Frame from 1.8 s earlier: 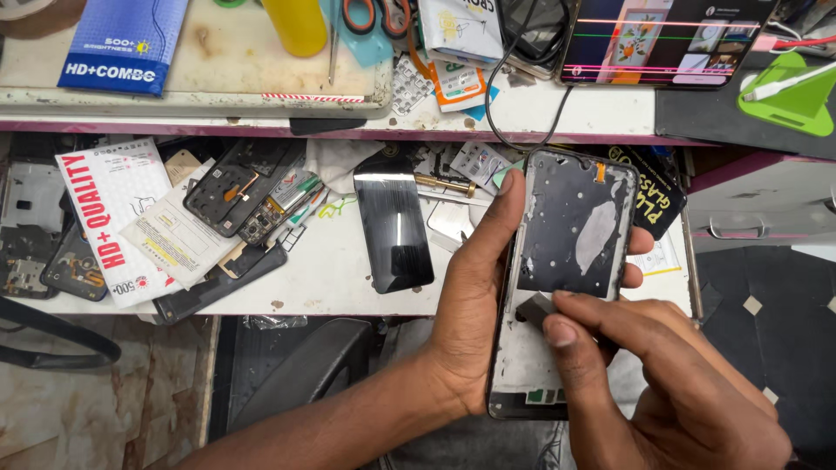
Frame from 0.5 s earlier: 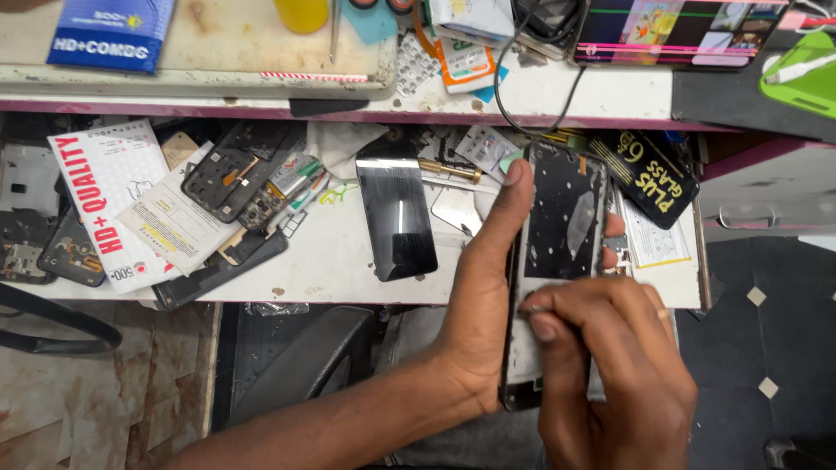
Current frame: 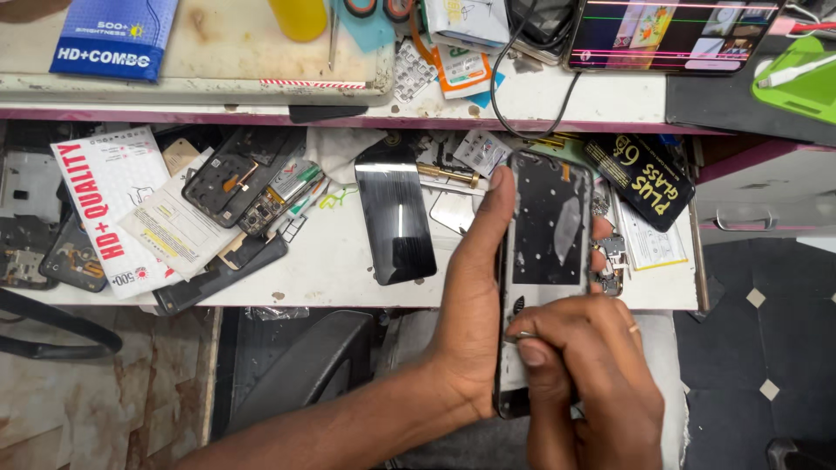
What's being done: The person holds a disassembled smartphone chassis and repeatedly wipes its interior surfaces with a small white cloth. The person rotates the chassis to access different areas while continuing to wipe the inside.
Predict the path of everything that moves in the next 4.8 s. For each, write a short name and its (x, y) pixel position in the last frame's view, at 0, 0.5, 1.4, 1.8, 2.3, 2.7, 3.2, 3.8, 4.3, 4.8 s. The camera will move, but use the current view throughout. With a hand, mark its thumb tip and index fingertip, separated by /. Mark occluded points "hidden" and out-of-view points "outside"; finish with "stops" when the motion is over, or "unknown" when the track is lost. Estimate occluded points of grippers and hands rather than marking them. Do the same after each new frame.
disassembled smartphone chassis: (546, 285) (544, 281) (535, 287) (543, 282) (542, 259) (557, 251) (550, 249) (564, 255) (589, 259) (569, 261)
left hand: (488, 165)/(579, 209) (488, 163)/(582, 211) (482, 175)/(559, 200) (488, 169)/(569, 189) (486, 159)/(570, 178) (515, 150)/(611, 194) (530, 177)/(556, 178) (504, 163)/(607, 185) (537, 169)/(647, 199) (495, 146)/(636, 174)
right hand: (527, 318)/(521, 316) (518, 321)/(518, 325) (724, 160)/(731, 156) (705, 87)/(717, 77) (708, 142)/(714, 138) (583, 289)/(577, 266) (512, 318)/(527, 324) (539, 320)/(559, 274) (559, 285)/(575, 263) (654, 326)/(664, 301)

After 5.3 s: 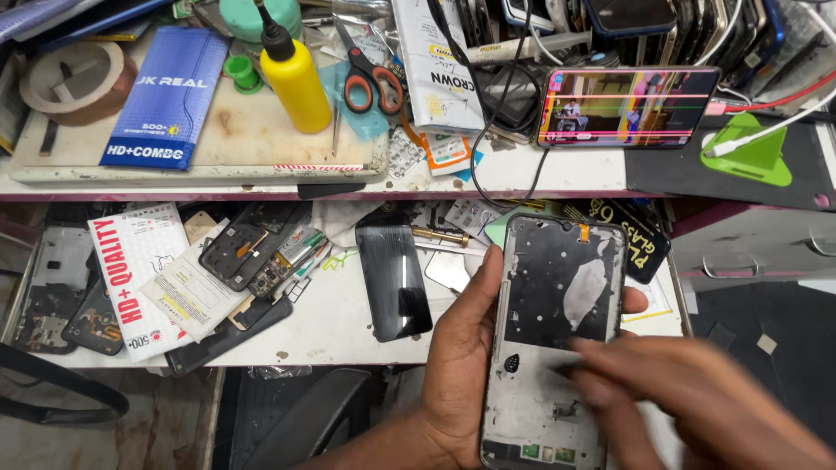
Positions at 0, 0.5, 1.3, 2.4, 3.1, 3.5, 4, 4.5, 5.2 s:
disassembled smartphone chassis: (554, 345) (552, 333) (553, 337) (548, 337) (552, 336) (549, 333) (529, 330) (521, 333) (553, 347)
small gray metal scraper blade: (564, 369) (511, 332) (520, 333) (505, 353) (518, 333) (503, 350) hidden hidden (730, 344)
left hand: (485, 248)/(600, 269) (480, 247)/(592, 274) (484, 254)/(604, 292) (486, 248)/(612, 292) (488, 246)/(611, 292) (485, 248)/(606, 288) (463, 264)/(537, 244) (451, 265)/(528, 247) (478, 255)/(602, 284)
right hand: (580, 355)/(579, 329) (534, 344)/(535, 319) (544, 333)/(543, 320) (524, 343)/(518, 332) (534, 331)/(538, 316) (521, 349)/(518, 333) (513, 359)/(526, 314) (524, 360)/(526, 363) (737, 345)/(723, 321)

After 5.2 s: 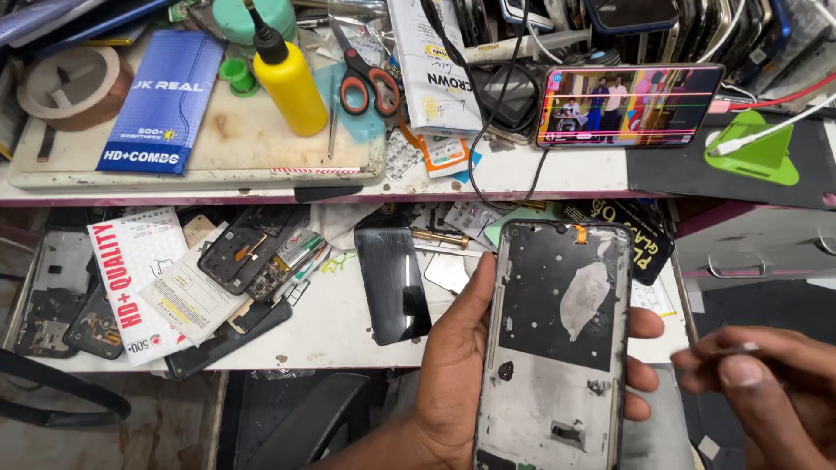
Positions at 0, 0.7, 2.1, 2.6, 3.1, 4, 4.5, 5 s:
disassembled smartphone chassis: (555, 352) (557, 356) (554, 358) (538, 355) (541, 351) (528, 338) (532, 332) (527, 340)
small gray metal scraper blade: (739, 349) (523, 349) (520, 346) (509, 345) (518, 331) (511, 363) (506, 380) (507, 416)
left hand: (480, 259)/(605, 288) (485, 268)/(596, 289) (484, 273)/(592, 298) (478, 277)/(529, 268) (484, 271)/(541, 277) (470, 254)/(560, 282) (470, 248)/(564, 280) (467, 254)/(557, 277)
right hand: (746, 350)/(731, 325) (550, 354)/(557, 332) (541, 350)/(549, 326) (517, 350)/(523, 331) (527, 346)/(526, 330) (507, 374)/(507, 361) (511, 388)/(509, 378) (510, 394)/(507, 387)

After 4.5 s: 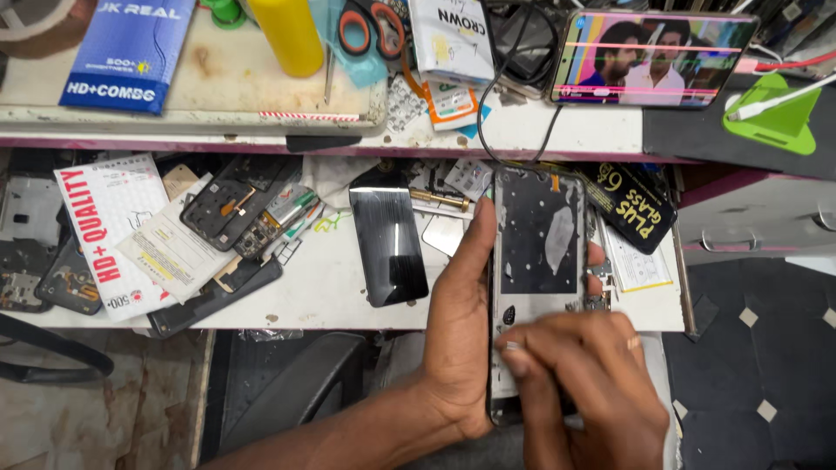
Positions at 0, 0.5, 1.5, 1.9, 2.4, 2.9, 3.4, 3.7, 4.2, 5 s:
disassembled smartphone chassis: (538, 296) (532, 305) (529, 300) (522, 300) (535, 302) (535, 302) (527, 301) (523, 293) stops
small gray metal scraper blade: (507, 346) (506, 382) hidden hidden (516, 359) (520, 382) hidden hidden hidden hidden
left hand: (475, 205)/(575, 241) (471, 211)/(568, 238) (468, 209)/(558, 241) (467, 210)/(556, 240) (475, 214)/(560, 241) (475, 213)/(560, 241) (466, 221)/(549, 243) (468, 228)/(546, 232) (466, 219)/(558, 233) (500, 235)/(542, 226)
right hand: (511, 354)/(510, 343) (510, 360)/(509, 352) (508, 376)/(506, 362) (501, 386)/(504, 376) (516, 363)/(520, 344) (521, 378)/(523, 372) (506, 380)/(512, 333) (513, 395)/(520, 386) (537, 390)/(554, 387) (521, 374)/(519, 378)

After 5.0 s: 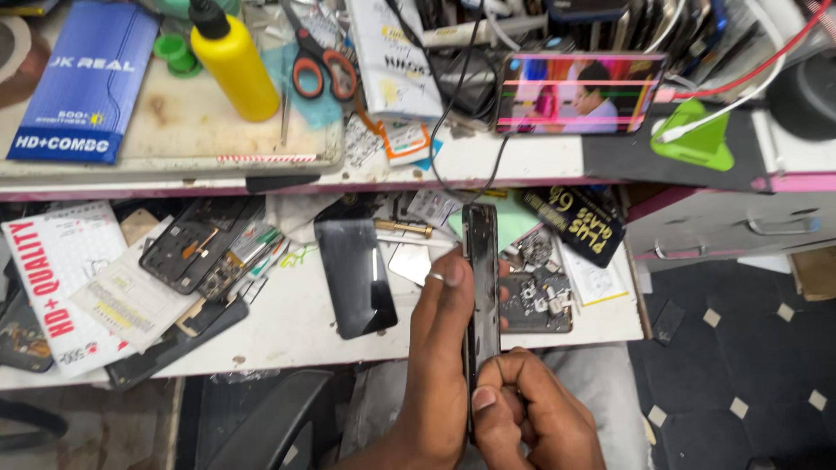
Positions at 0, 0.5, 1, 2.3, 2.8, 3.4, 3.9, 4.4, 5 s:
disassembled smartphone chassis: (482, 320) (504, 313) (492, 303) (507, 303) (507, 305) (515, 302) (475, 312) (473, 305) (477, 305)
left hand: (450, 268)/(493, 255) (472, 284)/(523, 281) (434, 247)/(540, 246) (446, 255)/(537, 260) (448, 255)/(541, 271) (453, 257)/(539, 273) (430, 282)/(487, 279) (421, 265)/(480, 272) (429, 270)/(477, 258)
right hand: (488, 397)/(487, 401) (498, 386)/(494, 392) (605, 415)/(592, 415) (499, 364)/(514, 343) (488, 352)/(499, 332) (485, 356)/(489, 340) (466, 354)/(475, 341) (455, 353)/(474, 341) (469, 350)/(481, 333)

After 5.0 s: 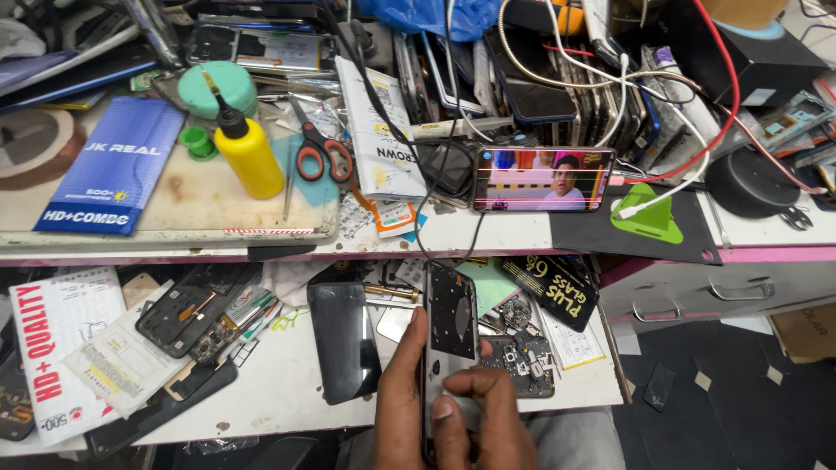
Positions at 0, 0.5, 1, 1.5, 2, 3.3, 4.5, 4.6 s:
disassembled smartphone chassis: (451, 356) (438, 346) (444, 350) (455, 352) (474, 355) (462, 353) (462, 369) (463, 371)
small gray metal scraper blade: hidden hidden hidden (628, 382) (450, 408) (434, 410) (430, 404) (435, 402)
left hand: (408, 325)/(451, 314) (390, 304)/(450, 307) (392, 303)/(456, 300) (401, 303)/(484, 302) (415, 307)/(502, 326) (413, 317)/(481, 318) (415, 322)/(468, 330) (415, 322)/(468, 329)
right hand: (446, 400)/(457, 384) (558, 369)/(556, 360) (603, 375)/(584, 390) (637, 382)/(650, 346) (474, 415)/(481, 401) (441, 411)/(451, 388) (445, 417)/(430, 387) (441, 412)/(434, 386)

